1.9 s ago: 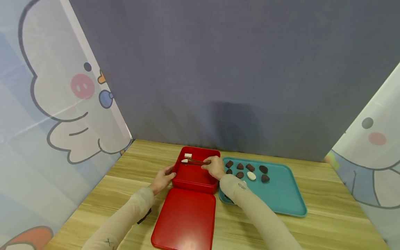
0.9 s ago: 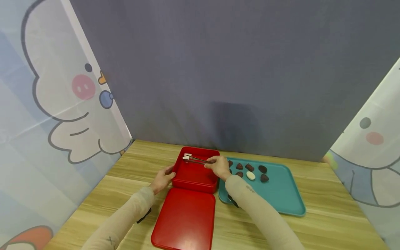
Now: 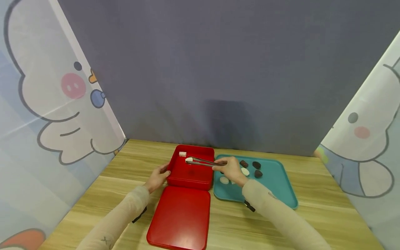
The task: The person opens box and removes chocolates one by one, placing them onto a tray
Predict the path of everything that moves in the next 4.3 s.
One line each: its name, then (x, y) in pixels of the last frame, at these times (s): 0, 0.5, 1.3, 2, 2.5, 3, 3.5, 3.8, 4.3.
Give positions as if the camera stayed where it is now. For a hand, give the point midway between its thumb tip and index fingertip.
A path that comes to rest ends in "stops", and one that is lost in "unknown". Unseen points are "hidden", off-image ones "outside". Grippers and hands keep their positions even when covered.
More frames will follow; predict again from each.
metal tongs: (205, 162) (218, 166) (235, 172) (248, 176) (259, 179) (265, 181) (266, 186) stops
white heart-shaped chocolate: (189, 160) (200, 162) (217, 167) (229, 170) (238, 172) (244, 173) (246, 179) (246, 181) (247, 182)
right hand: (212, 168) (226, 172) (244, 178) (258, 183) (268, 187) (274, 189) (277, 194) stops

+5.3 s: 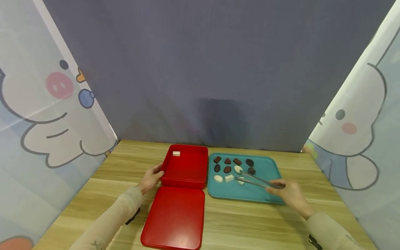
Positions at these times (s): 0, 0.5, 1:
metal tongs: (260, 181) (242, 168) (222, 157)
right hand: (270, 190) (249, 174) (228, 163)

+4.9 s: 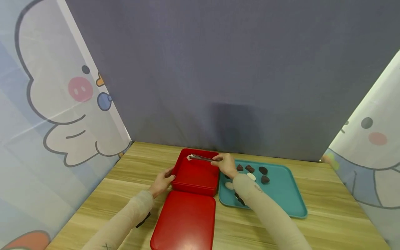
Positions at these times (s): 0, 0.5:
metal tongs: (204, 158) (214, 162)
right hand: (211, 163) (222, 169)

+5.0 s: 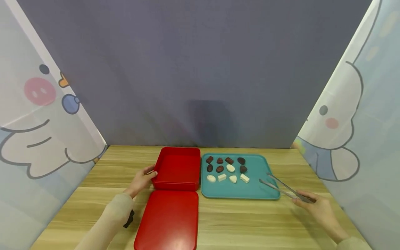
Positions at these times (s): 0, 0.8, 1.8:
metal tongs: (288, 190) (293, 175) (287, 176)
left hand: (152, 171) (149, 172) (160, 181)
right hand: (299, 200) (303, 186) (299, 189)

